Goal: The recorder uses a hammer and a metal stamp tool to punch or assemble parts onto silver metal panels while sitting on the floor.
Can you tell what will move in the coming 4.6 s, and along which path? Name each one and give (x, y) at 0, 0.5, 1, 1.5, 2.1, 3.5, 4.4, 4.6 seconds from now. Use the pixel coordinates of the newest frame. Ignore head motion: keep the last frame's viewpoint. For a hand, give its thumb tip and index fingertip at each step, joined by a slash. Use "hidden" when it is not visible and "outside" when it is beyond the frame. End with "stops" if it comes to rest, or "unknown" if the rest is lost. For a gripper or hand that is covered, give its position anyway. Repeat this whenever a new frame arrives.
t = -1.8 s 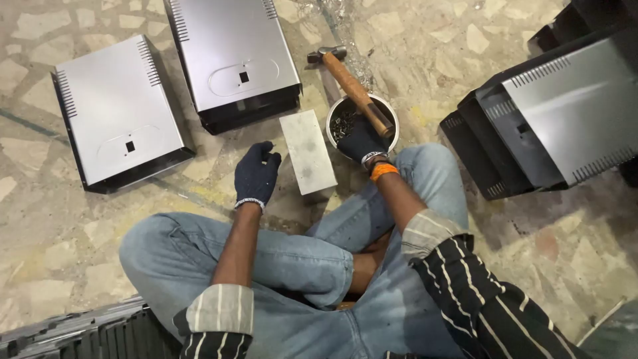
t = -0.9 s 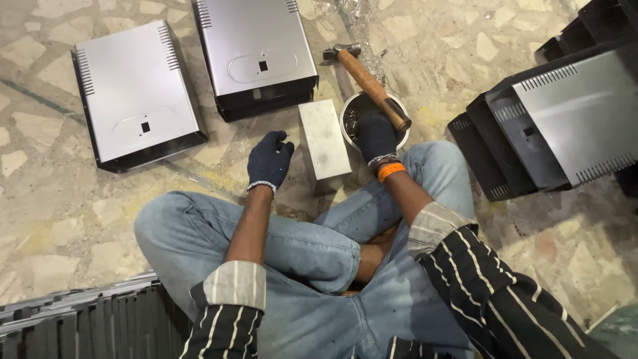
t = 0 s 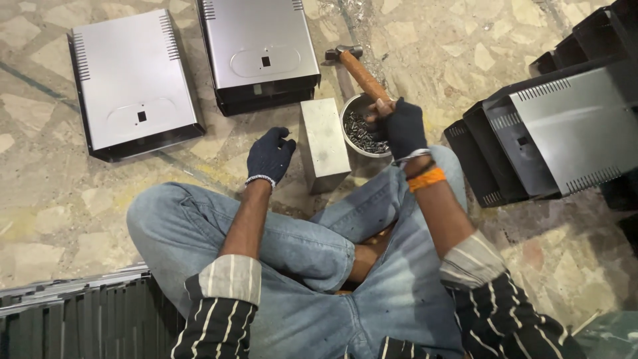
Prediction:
silver vented metal panel: (580, 127) (580, 127) (580, 127) (580, 127) (580, 127) (574, 149) (434, 33) (341, 38)
left hand: (292, 142)/(286, 132) (294, 143)/(288, 133) (296, 143)/(290, 133) (298, 144)/(291, 133) (299, 141)/(292, 130) (533, 180)/(539, 175) (387, 111)/(367, 81) (254, 102)/(264, 91)
right hand: (380, 100)/(373, 110) (345, 149)/(344, 155) (327, 164)/(318, 151) (339, 136)/(345, 129) (341, 128)/(346, 116) (588, 162)/(586, 161) (510, 82)/(508, 60) (428, 116)/(394, 99)

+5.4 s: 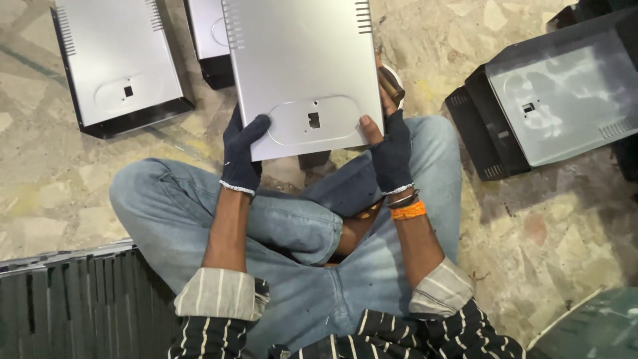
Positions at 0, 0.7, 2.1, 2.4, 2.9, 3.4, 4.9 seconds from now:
wooden-handled hammer: (383, 75) (383, 75) (383, 75) (383, 75) (370, 47) (415, 32) (517, 95)
right hand: (365, 118)/(378, 90) (360, 118)/(375, 86) (368, 108)/(373, 84) (370, 108)/(373, 85) (369, 60)/(377, 55) (399, 89)/(415, 56) (407, 157)/(422, 130)

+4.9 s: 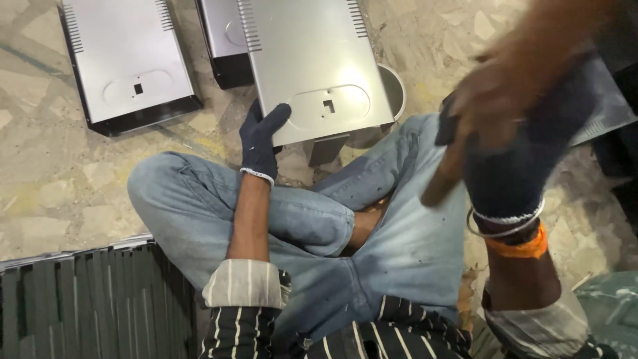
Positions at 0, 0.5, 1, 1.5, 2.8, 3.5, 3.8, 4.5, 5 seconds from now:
wooden-handled hammer: (518, 65) (503, 68) (387, 115) (388, 130) (378, 51) hidden hidden hidden (384, 54)
silver vented metal panel: (312, 58) (312, 61) (309, 62) (315, 61) (310, 55) (295, 3) outside outside outside
left hand: (285, 109)/(275, 90) (286, 111)/(275, 93) (286, 109)/(276, 93) (290, 108)/(281, 94) (283, 109)/(275, 93) (262, 93)/(274, 93) (294, 28)/(312, 15) (244, 86)/(240, 78) (246, 82)/(242, 73)
right hand: (424, 124)/(436, 100) (371, 143)/(400, 149) (370, 135)/(391, 127) (372, 144)/(384, 149) (372, 54)/(378, 51) (476, 8)/outside outside outside (289, 40)/(265, 25)

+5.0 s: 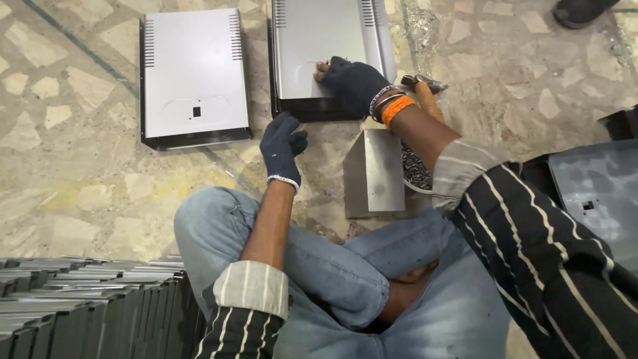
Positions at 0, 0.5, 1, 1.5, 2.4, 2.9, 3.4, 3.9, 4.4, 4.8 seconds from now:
silver vented metal panel: (327, 38) (335, 70) stops
left hand: (290, 122)/(288, 113) (294, 122)/(292, 116) (331, 152)/(331, 138) (329, 157)/(325, 148) (331, 160)/(327, 149) stops
right hand: (339, 91)/(319, 74) (399, 78)/(404, 70) (396, 163)/(403, 152) (394, 159)/(397, 151) (369, 184)/(372, 181) (368, 184)/(371, 181) (372, 189)/(369, 179) (370, 192)/(364, 189) (409, 168)/(401, 165) (394, 178)/(405, 157)

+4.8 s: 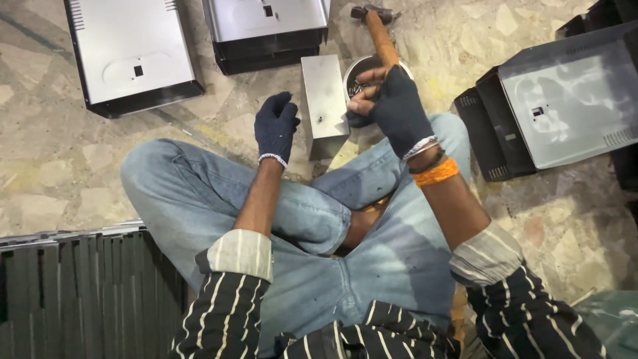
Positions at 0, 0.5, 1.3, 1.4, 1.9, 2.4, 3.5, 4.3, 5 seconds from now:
smudged silver vented metal panel: (575, 100) (575, 100) (575, 100) (575, 100) (575, 100) (602, 112) outside (406, 7) (337, 52)
left hand: (292, 105)/(289, 94) (293, 103)/(291, 93) (294, 104)/(292, 94) (292, 103)/(290, 93) (277, 70)/(281, 59) (540, 155)/(540, 136) (529, 173)/(543, 159) (354, 2)/outside (293, 90)/(289, 72)
right hand: (353, 104)/(362, 81) (338, 86)/(337, 80) (334, 90)/(329, 74) (335, 91)/(330, 76) (474, 84)/(477, 78) (584, 149)/outside (558, 105)/(567, 88) (476, 42)/(462, 28) (394, 118)/(407, 85)

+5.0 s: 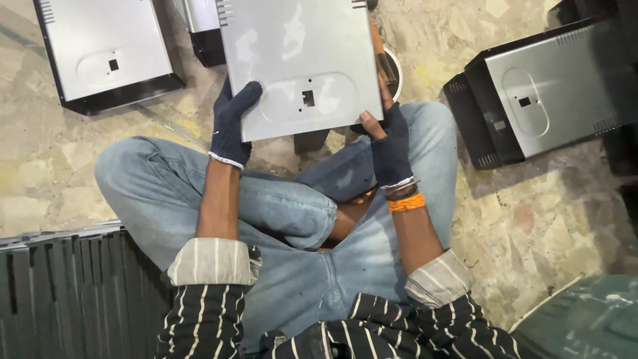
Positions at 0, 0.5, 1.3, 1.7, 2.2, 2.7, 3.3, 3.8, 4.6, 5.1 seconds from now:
wooden-handled hammer: (378, 45) (378, 45) (378, 45) (378, 45) (378, 45) (378, 45) (378, 45) (378, 45) (412, 40) (368, 129)
left hand: (255, 88)/(253, 68) (256, 87)/(252, 67) (257, 83)/(253, 64) (259, 85)/(257, 68) (258, 83)/(257, 69) (257, 82)/(256, 67) (258, 82)/(257, 67) (257, 82)/(258, 68) (261, 82)/(259, 65) (266, 82)/(261, 62)
right hand: (363, 115)/(377, 79) (362, 112)/(378, 78) (364, 110)/(378, 76) (366, 110)/(380, 80) (368, 106)/(381, 75) (365, 105)/(380, 73) (367, 103)/(379, 72) (393, 62)/(404, 52) (393, 105)/(421, 53) (349, 145)/(363, 133)

